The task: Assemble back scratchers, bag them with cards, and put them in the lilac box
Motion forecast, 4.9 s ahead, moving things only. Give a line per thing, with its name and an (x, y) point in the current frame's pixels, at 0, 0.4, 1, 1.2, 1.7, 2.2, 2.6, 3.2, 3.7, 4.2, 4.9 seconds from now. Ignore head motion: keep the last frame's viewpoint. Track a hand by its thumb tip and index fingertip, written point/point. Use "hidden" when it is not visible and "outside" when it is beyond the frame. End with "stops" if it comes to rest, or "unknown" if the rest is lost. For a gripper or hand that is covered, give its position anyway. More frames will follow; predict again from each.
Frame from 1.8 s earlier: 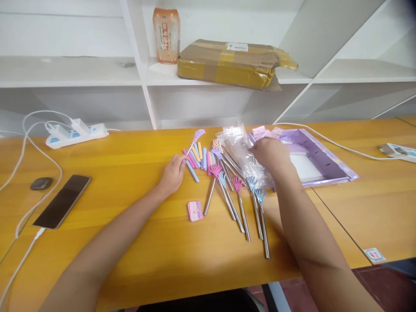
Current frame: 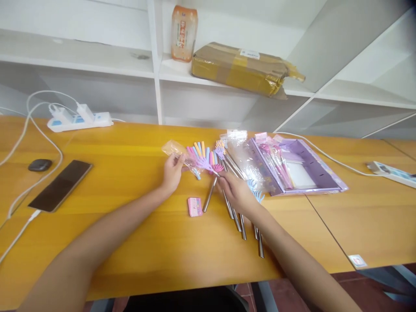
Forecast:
purple telescopic back scratcher: (219, 176) (217, 180) (206, 169) (206, 168) (202, 167) (196, 162) (203, 162) (209, 164) (207, 198) (195, 213) (188, 218)
clear plastic bag: (188, 159) (192, 163) (192, 158) (188, 157) (193, 151) (192, 156) (197, 151) (205, 157) (206, 192) (195, 213) (189, 220)
left hand: (185, 154)/(183, 159) (189, 157)/(186, 162) (190, 156)/(188, 157) (182, 149)/(180, 153) (215, 183)/(213, 181) (213, 181)/(210, 179) (219, 195)/(216, 191) (218, 193)/(215, 185) (200, 165)/(202, 165) (198, 165)/(196, 171) (194, 159)/(190, 168)
right hand: (221, 179)/(214, 177) (223, 185)/(215, 181) (223, 190)/(218, 178) (230, 191)/(224, 181) (216, 202)/(220, 183) (221, 200)/(217, 195) (221, 191)/(220, 192) (222, 188)/(222, 188) (215, 232)/(215, 229) (222, 211)/(220, 211) (198, 207)/(199, 196)

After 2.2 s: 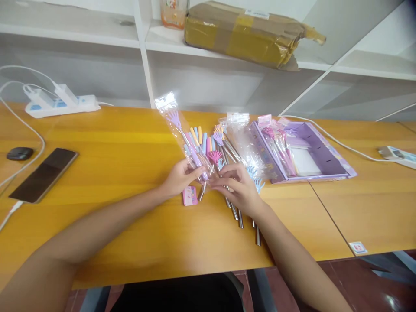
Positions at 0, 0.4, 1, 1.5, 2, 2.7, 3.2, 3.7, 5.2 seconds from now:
purple telescopic back scratcher: (188, 147) (197, 148) (202, 150) (199, 187) (187, 203) (179, 208) (182, 211) (182, 212) (192, 231)
clear plastic bag: (184, 140) (190, 135) (198, 142) (198, 180) (188, 203) (180, 210) (181, 213) (182, 215) (194, 226)
pink label card: (190, 196) (190, 196) (190, 196) (190, 196) (190, 196) (190, 196) (191, 196) (192, 191) (213, 168)
left hand: (206, 168)/(204, 166) (213, 184)/(211, 179) (212, 181)/(209, 173) (192, 150)/(195, 151) (191, 152)/(189, 158) (186, 144)/(182, 155) (190, 148)/(184, 157) (189, 148)/(185, 157) (210, 179)/(212, 174)
right hand: (215, 188)/(211, 183) (215, 179)/(214, 180) (217, 175)/(216, 176) (206, 223)/(207, 219) (216, 200)/(214, 200) (191, 196)/(193, 185) (190, 197)/(194, 182) (193, 186)/(196, 185) (224, 170)/(226, 171)

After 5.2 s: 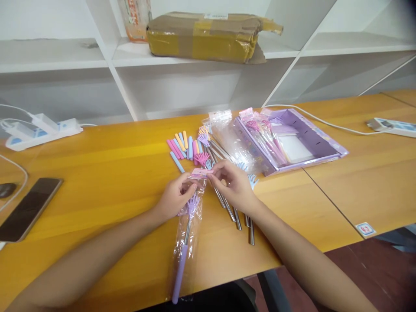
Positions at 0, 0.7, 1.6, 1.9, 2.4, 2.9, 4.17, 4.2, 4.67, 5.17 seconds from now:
purple telescopic back scratcher: (185, 245) (186, 247) (187, 246) (189, 247) (190, 247) (190, 246) (193, 228) (193, 224) (227, 170) hidden
clear plastic bag: (187, 239) (187, 241) (189, 240) (190, 241) (191, 240) (192, 241) (193, 228) (193, 224) (226, 168) hidden
pink label card: (200, 174) (199, 178) (200, 179) (200, 179) (201, 182) (200, 187) (183, 168) (180, 166) (223, 112) hidden
left hand: (198, 185)/(200, 179) (198, 185)/(201, 182) (198, 184)/(199, 183) (198, 186)/(197, 170) (200, 190)/(204, 182) (200, 190)/(199, 168) (183, 170)/(179, 168) (181, 169)/(176, 167) (163, 165)/(169, 163) (173, 168)/(176, 169)
right hand: (209, 175)/(212, 175) (207, 181)/(201, 177) (208, 180)/(201, 177) (211, 178)/(200, 174) (214, 175)/(201, 174) (214, 174)/(203, 168) (194, 200)/(197, 194) (193, 207)/(196, 199) (226, 168)/(226, 166) unknown

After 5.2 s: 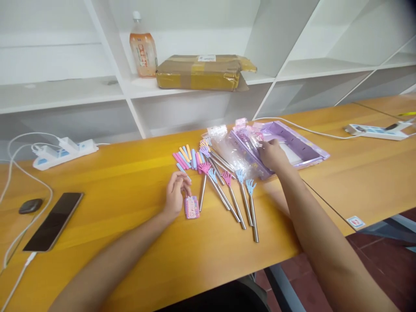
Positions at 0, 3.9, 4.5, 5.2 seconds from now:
light blue handle sleeve: (192, 166) (192, 166) (181, 171) (194, 175)
blue-claw telescopic back scratcher: (246, 200) (246, 200) (243, 195) (233, 159)

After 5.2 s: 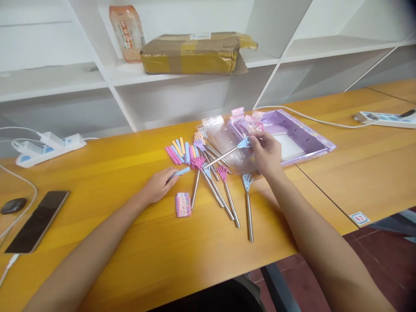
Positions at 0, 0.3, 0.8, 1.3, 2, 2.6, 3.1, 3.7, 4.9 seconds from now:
blue-claw telescopic back scratcher: (227, 153) (221, 154) (218, 157) (217, 156) (215, 154) (215, 157) (215, 157) (214, 157) (199, 170)
right hand: (249, 137)/(247, 137) (245, 138)/(245, 139) (240, 140)/(241, 142) (240, 140)/(240, 142) (240, 144)/(236, 138) (240, 153)/(237, 145) (238, 154)/(236, 147) (236, 152)/(235, 146) (212, 172)/(214, 165)

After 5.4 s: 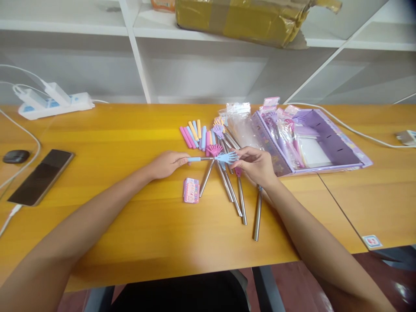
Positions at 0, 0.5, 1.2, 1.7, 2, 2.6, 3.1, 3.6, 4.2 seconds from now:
light blue handle sleeve: (192, 159) (193, 158) (195, 160) (196, 160) (147, 126) (145, 127) (147, 130) (175, 151) (163, 136)
blue-claw telescopic back scratcher: (214, 158) (213, 156) (213, 160) (210, 161) (230, 137) (244, 147) (226, 142) (194, 153) (188, 140)
left hand: (189, 159)/(189, 167) (190, 159)/(189, 164) (187, 159)/(188, 159) (184, 162)/(200, 160) (136, 131)/(156, 129) (146, 129)/(148, 131) (150, 131)/(152, 135) (179, 154)/(174, 158) (163, 137)/(163, 137)
right hand: (230, 163)/(233, 157) (230, 160)/(230, 151) (227, 160)/(221, 159) (232, 162)/(230, 168) (321, 150)/(317, 155) (349, 171)/(349, 170) (297, 152)/(292, 154) (205, 152)/(201, 155) (218, 143)/(215, 147)

